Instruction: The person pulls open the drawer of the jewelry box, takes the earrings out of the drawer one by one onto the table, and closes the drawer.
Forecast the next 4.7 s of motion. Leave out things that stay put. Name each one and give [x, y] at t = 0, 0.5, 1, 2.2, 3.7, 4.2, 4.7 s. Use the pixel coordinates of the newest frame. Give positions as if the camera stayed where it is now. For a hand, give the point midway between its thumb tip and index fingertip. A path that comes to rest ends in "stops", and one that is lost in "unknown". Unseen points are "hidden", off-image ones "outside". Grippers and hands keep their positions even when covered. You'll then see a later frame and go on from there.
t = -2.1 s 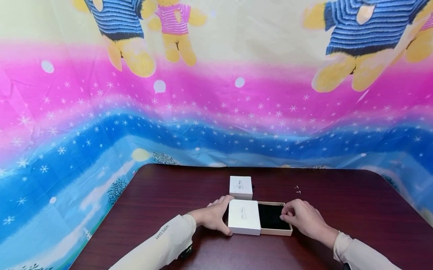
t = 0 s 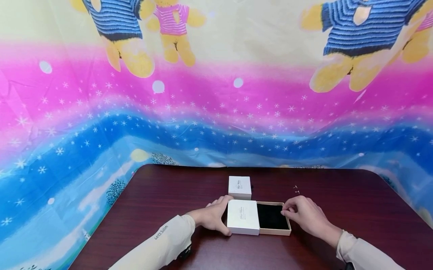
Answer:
right hand: [285, 214] [287, 211] [290, 211] [296, 211] [302, 208] [304, 210] [305, 211]

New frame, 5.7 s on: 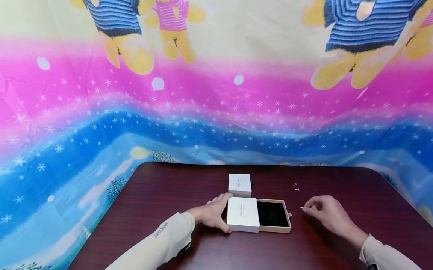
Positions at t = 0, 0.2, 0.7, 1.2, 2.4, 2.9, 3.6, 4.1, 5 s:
right hand: [307, 210] [307, 210] [305, 211] [304, 213] [308, 214] [310, 217] stops

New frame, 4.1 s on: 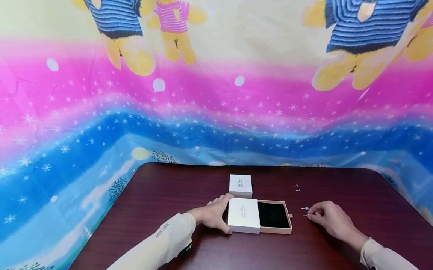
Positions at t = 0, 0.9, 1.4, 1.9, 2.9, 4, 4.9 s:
right hand: [311, 218] [311, 219] [311, 217] [309, 214] [297, 217] [293, 220] [291, 221]

